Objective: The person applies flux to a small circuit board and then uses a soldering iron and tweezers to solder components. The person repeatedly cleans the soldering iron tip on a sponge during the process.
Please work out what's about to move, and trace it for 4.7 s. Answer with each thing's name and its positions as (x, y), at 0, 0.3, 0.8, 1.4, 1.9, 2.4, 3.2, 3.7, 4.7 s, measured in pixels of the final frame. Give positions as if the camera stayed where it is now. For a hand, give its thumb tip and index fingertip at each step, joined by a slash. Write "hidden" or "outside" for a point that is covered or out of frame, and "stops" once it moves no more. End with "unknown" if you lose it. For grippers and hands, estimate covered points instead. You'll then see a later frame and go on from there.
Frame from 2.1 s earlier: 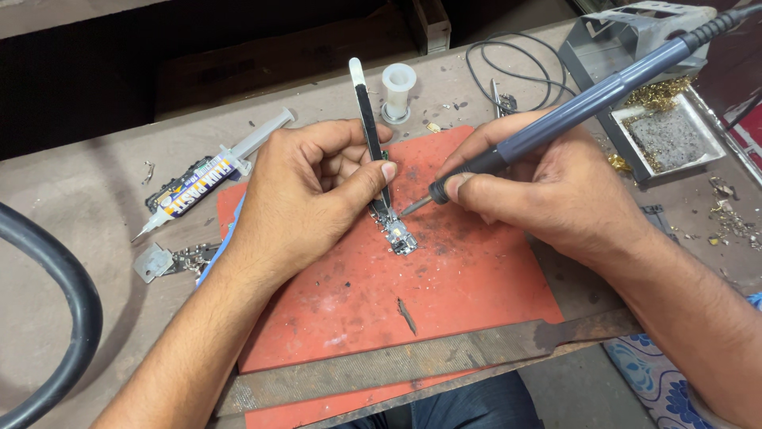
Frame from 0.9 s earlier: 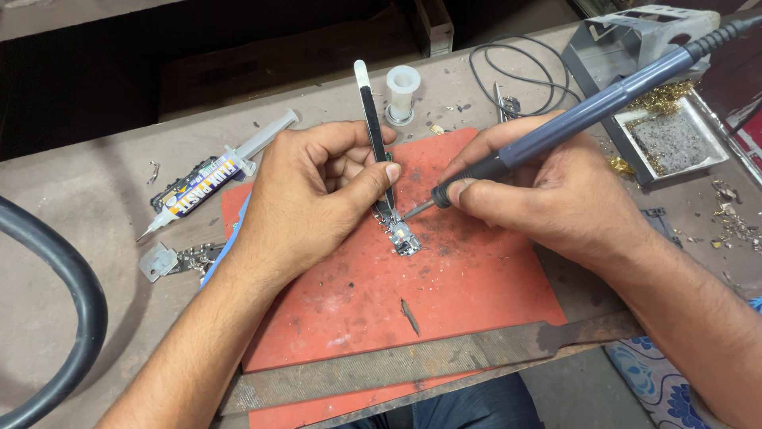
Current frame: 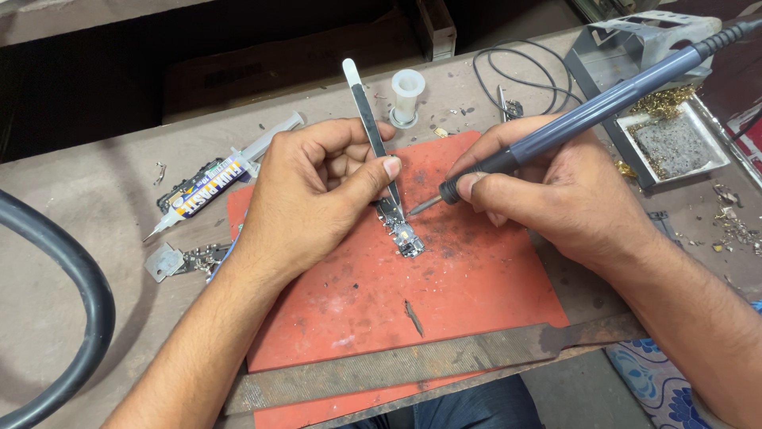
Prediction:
black tweezers with white end: (374, 136) (353, 117) (358, 131) (367, 137) (367, 140) (341, 123) (307, 106) (339, 127) (361, 121)
small dark circuit board: (399, 228) (399, 228) (399, 228) (399, 228) (398, 225) (370, 221) (356, 226) (356, 226) (381, 219)
left hand: (395, 163)/(399, 140) (377, 151)/(380, 125) (379, 165)/(380, 139) (388, 172)/(389, 149) (387, 168)/(388, 149) (361, 157)/(367, 133) (332, 137)/(342, 115) (357, 176)/(360, 148) (379, 163)/(380, 145)
right hand: (471, 190)/(461, 185) (472, 184)/(466, 184) (472, 184)/(465, 184) (472, 189)/(463, 185) (474, 179)/(464, 173) (476, 173)/(463, 167) (477, 170)/(461, 166) (477, 172)/(461, 168) (479, 168)/(463, 161)

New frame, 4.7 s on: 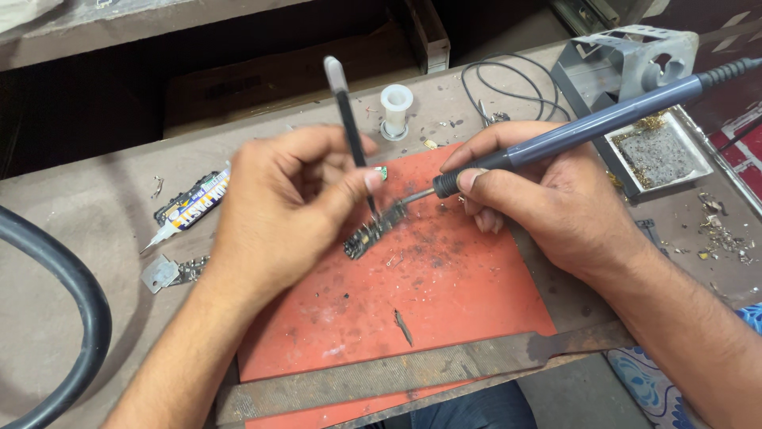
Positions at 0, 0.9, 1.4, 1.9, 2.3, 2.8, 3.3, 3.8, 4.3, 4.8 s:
blue soldering iron: (571, 133) (583, 132) (584, 132) (574, 135) (555, 153) (548, 153) (545, 152) (543, 151) (557, 167) (545, 161)
black tweezers with white end: (354, 137) (314, 106) (368, 147) (352, 150) (356, 152) stops
small dark circuit board: (374, 231) (328, 201) (369, 229) (377, 237) stops
left hand: (372, 177)/(373, 159) (330, 145)/(327, 117) (371, 186)/(365, 165) (372, 177)/(372, 165) (372, 177)/(357, 191) stops
right hand: (470, 181)/(454, 174) (480, 158)/(458, 153) (478, 158)/(457, 152) (472, 177)/(456, 165) (450, 209)/(441, 198) (446, 209)/(436, 199) (444, 205)/(438, 197) (446, 206)/(437, 196) (445, 202)/(447, 206) (433, 195)/(448, 211)

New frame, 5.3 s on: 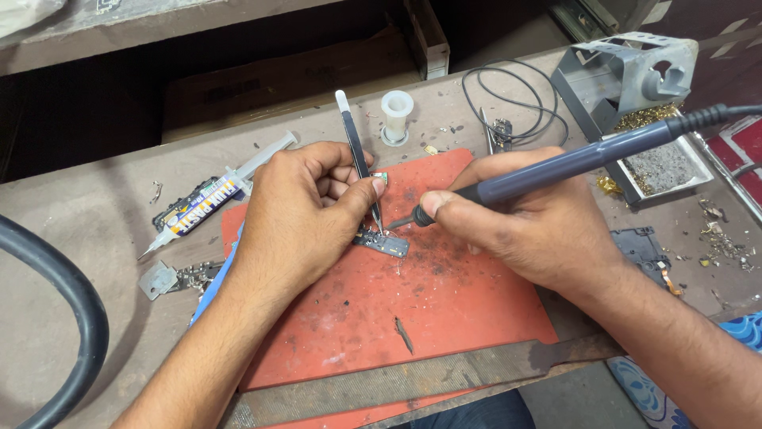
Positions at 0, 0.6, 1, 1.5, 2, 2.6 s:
blue soldering iron: (545, 173) (550, 185) (549, 187) (550, 191) (551, 189) (558, 197)
right hand: (435, 205)/(445, 214) (434, 216)/(444, 220) (437, 219)/(443, 219) (438, 221)/(440, 216) (435, 215)/(446, 220) (435, 221)/(445, 221)

